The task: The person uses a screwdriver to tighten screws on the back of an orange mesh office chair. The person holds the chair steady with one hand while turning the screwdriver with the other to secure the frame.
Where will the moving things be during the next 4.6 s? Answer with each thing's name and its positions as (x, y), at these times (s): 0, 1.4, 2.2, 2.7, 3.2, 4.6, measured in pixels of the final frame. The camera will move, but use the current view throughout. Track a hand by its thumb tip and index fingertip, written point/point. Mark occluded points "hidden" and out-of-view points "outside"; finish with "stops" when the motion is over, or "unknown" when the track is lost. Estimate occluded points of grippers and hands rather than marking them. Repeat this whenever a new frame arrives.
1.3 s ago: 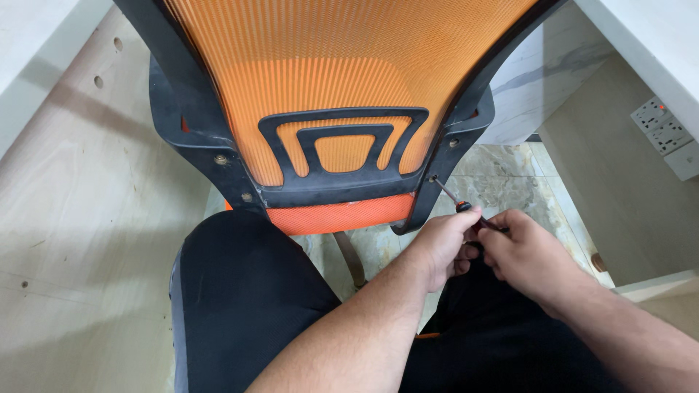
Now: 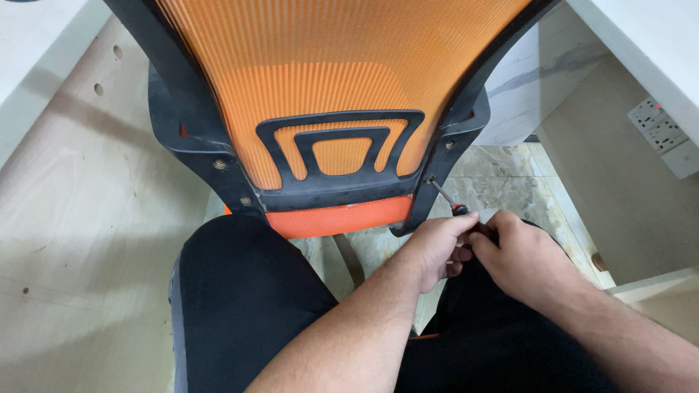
right hand: (473, 237)/(490, 235) (487, 228)/(483, 243) (482, 251)/(499, 230) (484, 244)/(503, 235) (484, 236)/(491, 241) (489, 237)/(499, 240)

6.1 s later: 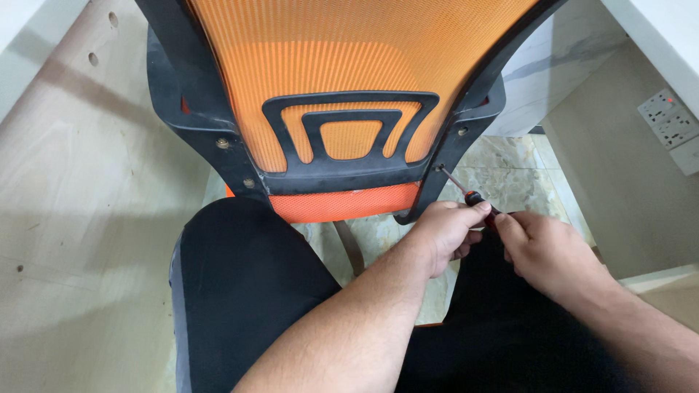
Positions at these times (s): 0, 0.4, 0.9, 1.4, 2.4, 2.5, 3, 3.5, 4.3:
right hand: (499, 221)/(503, 234) (496, 227)/(505, 235) (501, 224)/(505, 246) (495, 227)/(506, 236) (487, 247)/(512, 227) (490, 240)/(512, 228) (492, 239)/(511, 225) (495, 234)/(508, 230) (498, 244)/(516, 222)

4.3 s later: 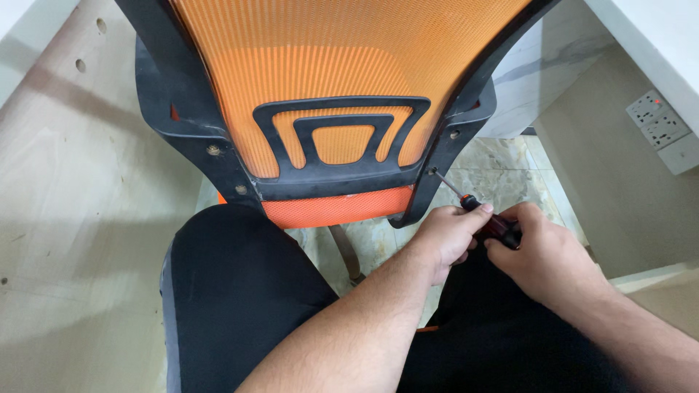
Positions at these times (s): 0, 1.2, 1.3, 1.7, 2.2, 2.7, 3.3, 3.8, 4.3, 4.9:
right hand: (492, 246)/(509, 224) (491, 232)/(502, 245) (483, 247)/(505, 220) (489, 234)/(508, 221) (489, 240)/(509, 219) (477, 243)/(498, 212) (485, 242)/(505, 224) (476, 229)/(492, 214) (479, 237)/(496, 226) (481, 237)/(495, 213)

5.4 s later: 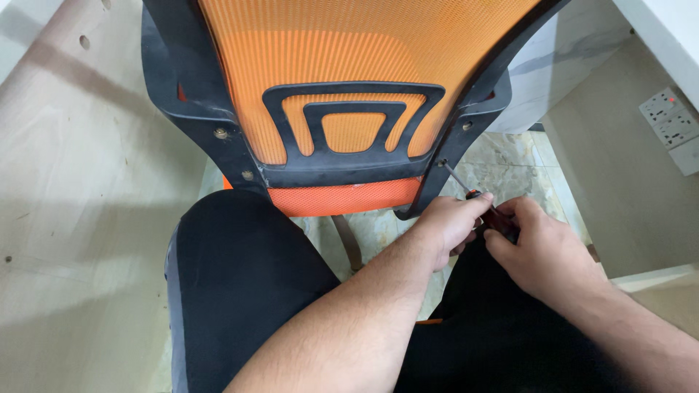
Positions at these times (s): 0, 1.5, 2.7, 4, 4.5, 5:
left hand: (492, 197)/(486, 219) (497, 192)/(492, 217) (494, 193)/(485, 217) (503, 200)/(506, 222) (503, 196)/(502, 219) (500, 197)/(497, 221)
right hand: (488, 231)/(501, 209) (492, 223)/(508, 209) (509, 198)/(497, 233) (509, 205)/(488, 220) (507, 200)/(487, 226) (506, 212)/(497, 237)

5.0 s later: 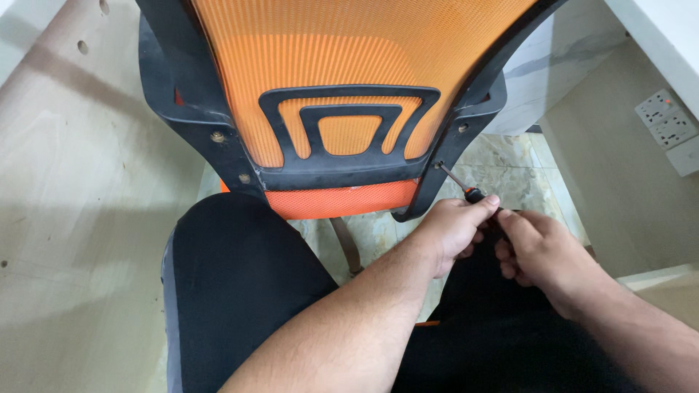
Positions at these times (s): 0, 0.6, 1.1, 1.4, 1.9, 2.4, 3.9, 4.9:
right hand: (503, 213)/(495, 238) (490, 237)/(506, 210) (498, 233)/(507, 235) (491, 234)/(514, 210) (492, 230)/(509, 219) (502, 225)/(520, 224) (500, 213)/(496, 231) (512, 218)/(500, 229)

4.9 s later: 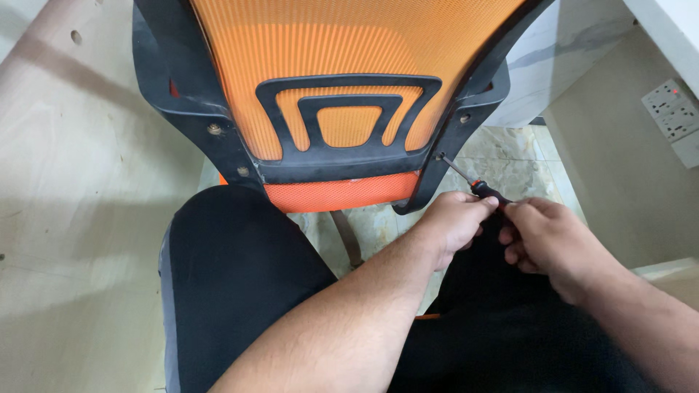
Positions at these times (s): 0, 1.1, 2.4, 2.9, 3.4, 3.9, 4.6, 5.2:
right hand: (514, 211)/(503, 222) (502, 232)/(520, 205) (505, 209)/(501, 223) (487, 224)/(514, 202) (499, 233)/(517, 209) (491, 229)/(512, 207) (505, 206)/(495, 218) (498, 229)/(521, 211)

